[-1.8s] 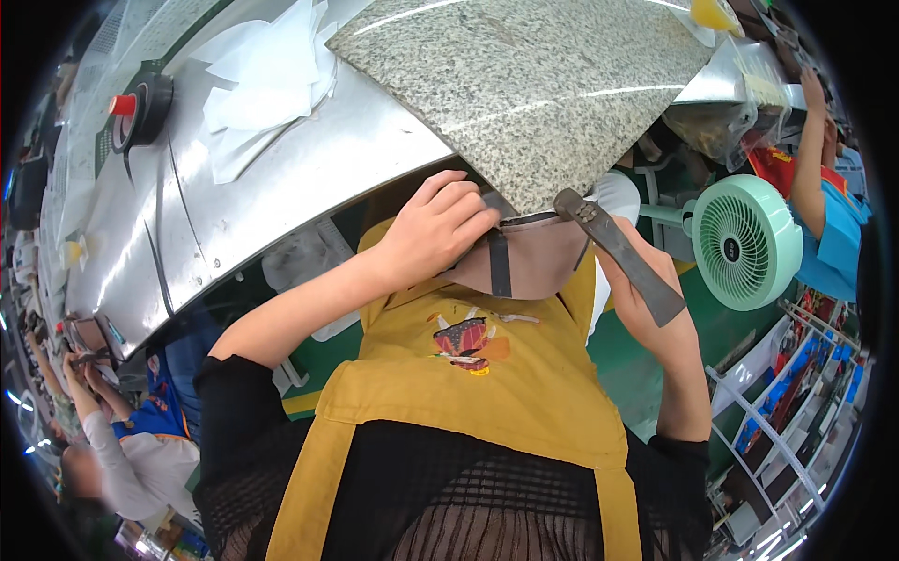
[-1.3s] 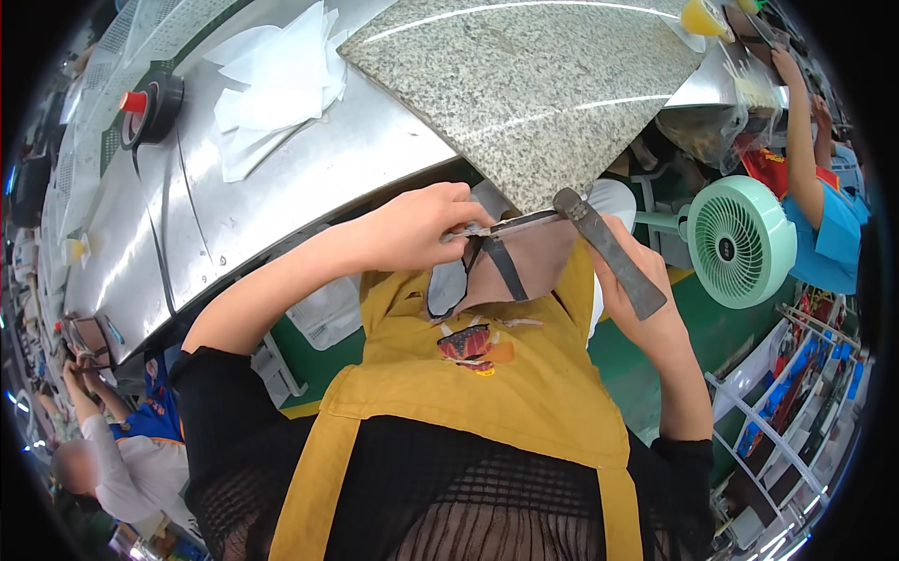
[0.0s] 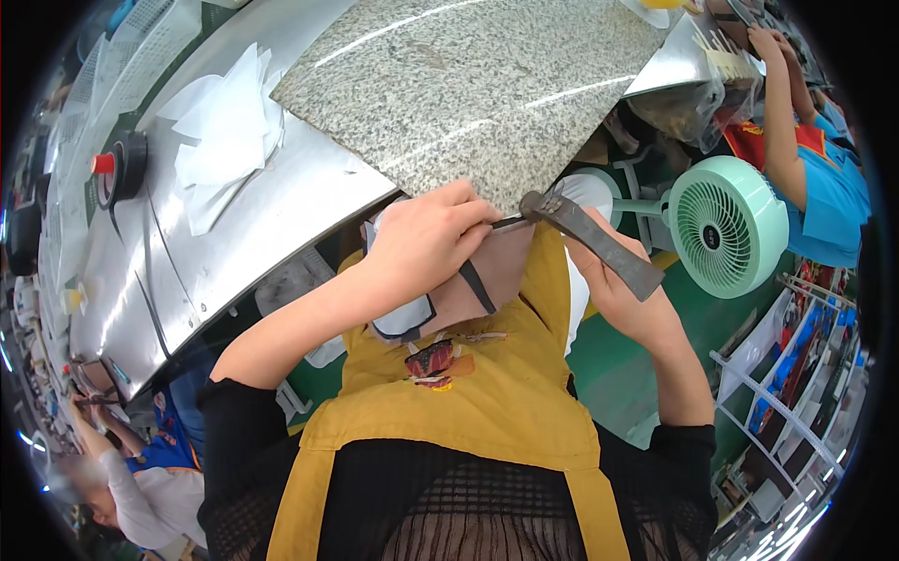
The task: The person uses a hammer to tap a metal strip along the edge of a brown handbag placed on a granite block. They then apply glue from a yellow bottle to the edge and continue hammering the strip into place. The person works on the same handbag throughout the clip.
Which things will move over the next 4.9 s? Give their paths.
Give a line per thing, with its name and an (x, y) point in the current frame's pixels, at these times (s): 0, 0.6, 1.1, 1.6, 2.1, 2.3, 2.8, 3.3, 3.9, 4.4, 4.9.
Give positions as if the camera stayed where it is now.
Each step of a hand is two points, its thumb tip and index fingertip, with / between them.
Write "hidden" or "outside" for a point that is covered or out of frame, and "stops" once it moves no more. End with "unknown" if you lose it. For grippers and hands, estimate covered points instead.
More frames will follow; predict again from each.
metal hammer with wooden handle: (587, 236) (549, 229) (531, 214) (546, 208) (554, 222) (556, 227) (593, 222) (604, 242) (608, 234) (571, 261) (579, 247)
left hand: (483, 228)/(491, 218) (482, 223)/(489, 213) (480, 220)/(489, 207) (480, 219)/(492, 208) (483, 229)/(495, 219) (486, 237)/(500, 223) (488, 238)/(505, 222) (484, 250)/(502, 229) (480, 249)/(502, 228) (480, 246)/(494, 224) (470, 253)/(484, 235)
right hand: (568, 253)/(558, 218) (552, 246)/(546, 211) (542, 235)/(535, 205) (548, 226)/(536, 208) (552, 240)/(541, 214) (551, 242)/(540, 213) (573, 240)/(560, 211) (585, 273)/(563, 221) (581, 274)/(563, 214) (558, 282)/(547, 227) (565, 278)/(548, 229)

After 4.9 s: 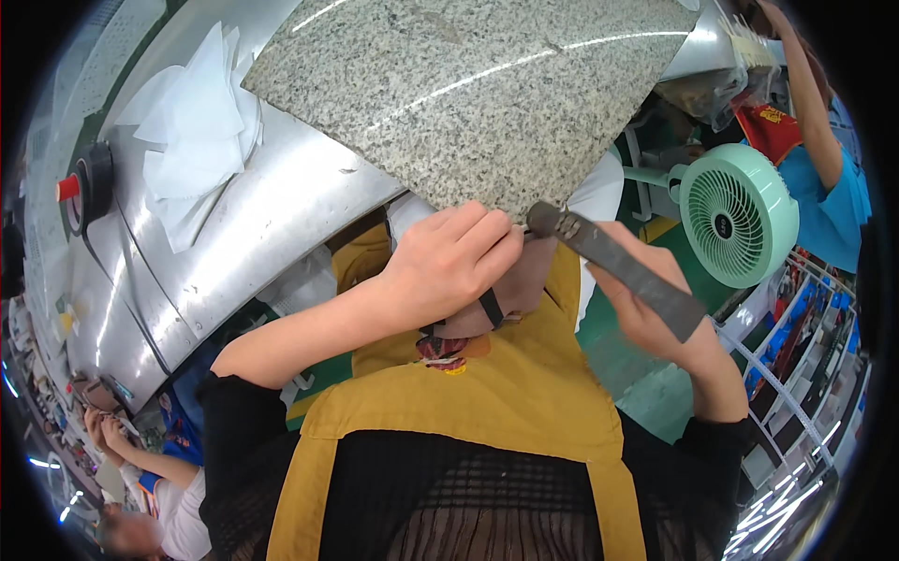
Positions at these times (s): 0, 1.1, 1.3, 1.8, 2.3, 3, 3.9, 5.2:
metal hammer with wooden handle: (611, 259) (588, 280) (594, 276) (602, 284) (573, 291) (628, 285) (588, 282) (567, 284)
brown leather piece with black straps: (499, 292) (487, 286) (488, 287) (486, 287) (484, 286) (492, 285) (482, 284) (479, 282)
left hand: (489, 255)/(507, 238) (474, 250)/(499, 231) (473, 251)/(496, 238) (467, 254)/(489, 238) (470, 241)/(479, 233) (481, 244)/(504, 230) (467, 247)/(493, 235) (458, 244)/(474, 236)
right hand: (594, 291)/(579, 238) (579, 298)/(561, 242) (586, 291)/(568, 235) (579, 296)/(565, 240) (559, 292)/(544, 245) (590, 291)/(583, 238) (579, 285)/(563, 241) (560, 275)/(543, 244)

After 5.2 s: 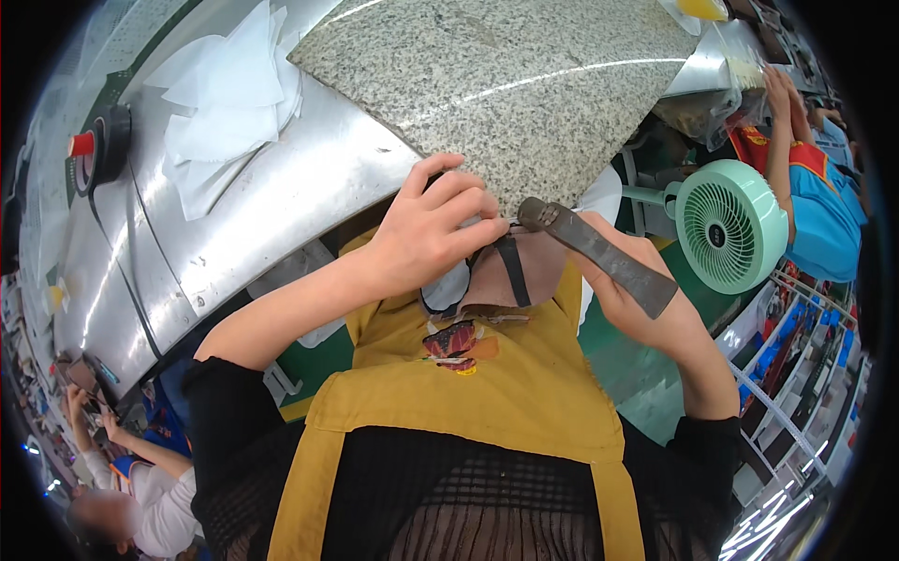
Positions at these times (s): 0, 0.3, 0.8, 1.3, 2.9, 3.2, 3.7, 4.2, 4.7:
metal hammer with wooden handle: (594, 250) (569, 276) (621, 212) (631, 154) (579, 78) stops
brown leather piece with black straps: (497, 269) (495, 275) (504, 261) (496, 261) (516, 300) (545, 280) (532, 246) outside hidden
left hand: (477, 233)/(495, 224) (476, 236)/(492, 231) (474, 235)/(495, 222) (469, 250)/(506, 235) (576, 393)/(551, 355) (574, 356)/(553, 303) (475, 199)/(499, 163) (448, 151)/(459, 126) (464, 175)/(469, 157)
right hand: (577, 258)/(562, 230) (566, 283)/(545, 238) (592, 223)/(583, 196) (613, 149)/(609, 122) (645, 402)/(650, 337) (717, 336)/(734, 283) (764, 247)/(741, 192) unknown

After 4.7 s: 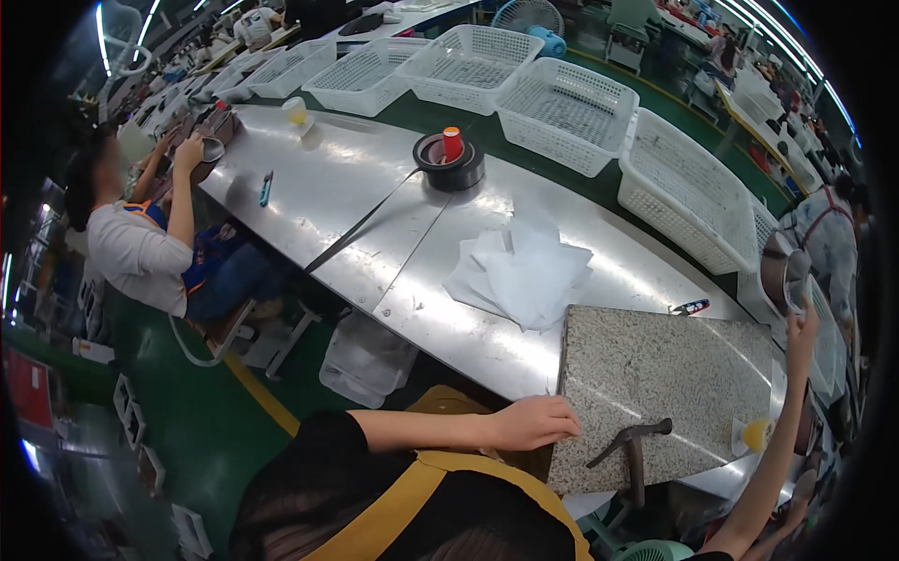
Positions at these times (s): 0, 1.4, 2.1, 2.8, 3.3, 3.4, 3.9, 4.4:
metal hammer with wooden handle: (634, 446) (634, 446) (634, 446) (692, 448) (714, 422) stops
brown leather piece with black straps and white panel: (211, 140) (211, 140) (433, 270) (606, 305) (637, 416) (628, 419) stops
yellow glue bottle: (756, 435) (756, 435) (756, 435) (756, 435) (756, 435) (760, 433) (754, 440) (745, 504)
left hand: (562, 435)/(573, 431) (612, 202)/(615, 172) (445, 309)/(421, 261) (546, 326)/(589, 309) (655, 425)/(677, 427) (690, 430)/(702, 430) (716, 427)/(716, 426) (728, 408)/(733, 409)
right hand: (791, 313)/(798, 296) (672, 432)/(679, 405) (670, 434)/(678, 408) (683, 438)/(690, 418) (751, 429)/(768, 414) (759, 427)/(779, 415) (761, 432)/(769, 430) (758, 514)/(756, 487)

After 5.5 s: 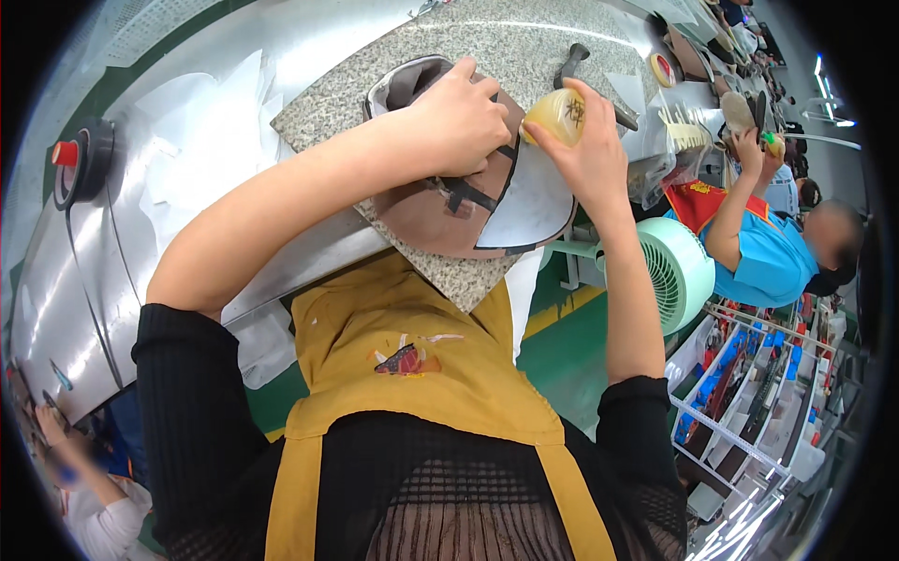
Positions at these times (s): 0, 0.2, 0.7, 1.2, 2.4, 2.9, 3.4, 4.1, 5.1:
brown leather piece with black straps and white panel: (471, 175) (469, 176) (463, 173) (467, 170) (470, 171) (465, 170) (466, 171) (458, 169) (493, 168)
yellow glue bottle: (555, 118) (557, 130) (513, 225) (544, 209) (553, 238) (545, 193) (569, 215) (552, 182) (643, 82)
left hand: (470, 162)/(476, 139) (468, 158)/(475, 135) (473, 155)/(473, 133) (469, 158)/(476, 135) (466, 160)/(475, 135) (467, 158)/(473, 136) (463, 159)/(472, 135) (459, 165)/(469, 139) (484, 154)/(508, 114)
right hand: (530, 127)/(569, 83) (530, 141)/(567, 91) (490, 242)/(521, 172) (523, 217)/(555, 157) (529, 253)/(563, 189) (529, 215)/(555, 150) (544, 228)/(575, 168) (535, 204)/(554, 144) (639, 76)/(664, 61)

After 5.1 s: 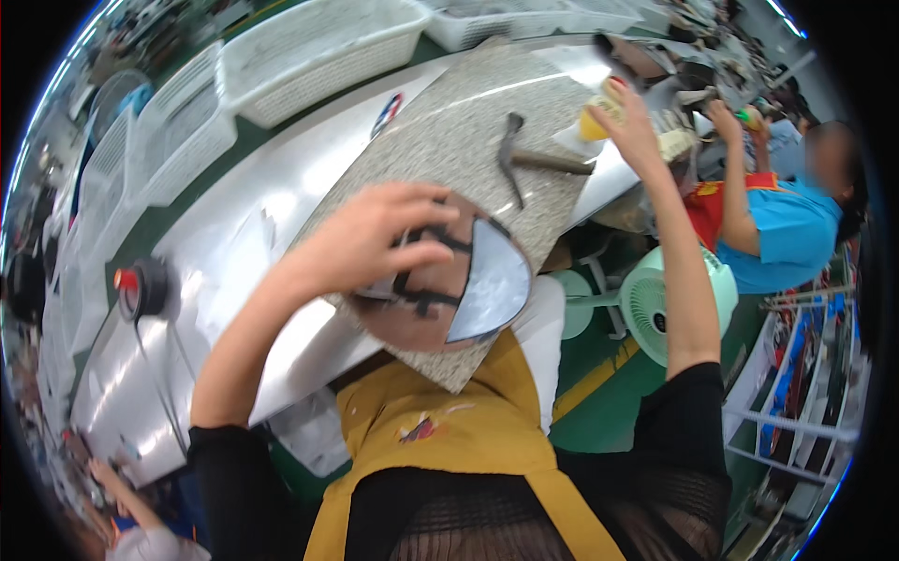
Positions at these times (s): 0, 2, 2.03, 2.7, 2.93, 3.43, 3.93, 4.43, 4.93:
brown leather piece with black straps and white panel: (435, 273) (514, 428) (516, 431) (486, 426) (473, 418) (471, 397) (476, 387) stops
left hand: (427, 263)/(443, 221) (504, 413)/(516, 386) (515, 424)/(525, 396) (457, 422)/(458, 400) (459, 400)/(463, 388) (462, 374)/(468, 360) (467, 359)/(474, 349) (461, 364)/(477, 353) (464, 368)/(480, 355)
right hand: (588, 116)/(609, 87) (624, 324)/(605, 315) (604, 338)/(582, 330) (482, 413)/(486, 399) (503, 399)/(506, 382) (503, 361)/(504, 358) (498, 351)/(501, 348) (503, 355)/(497, 347) (534, 160)/(535, 139)

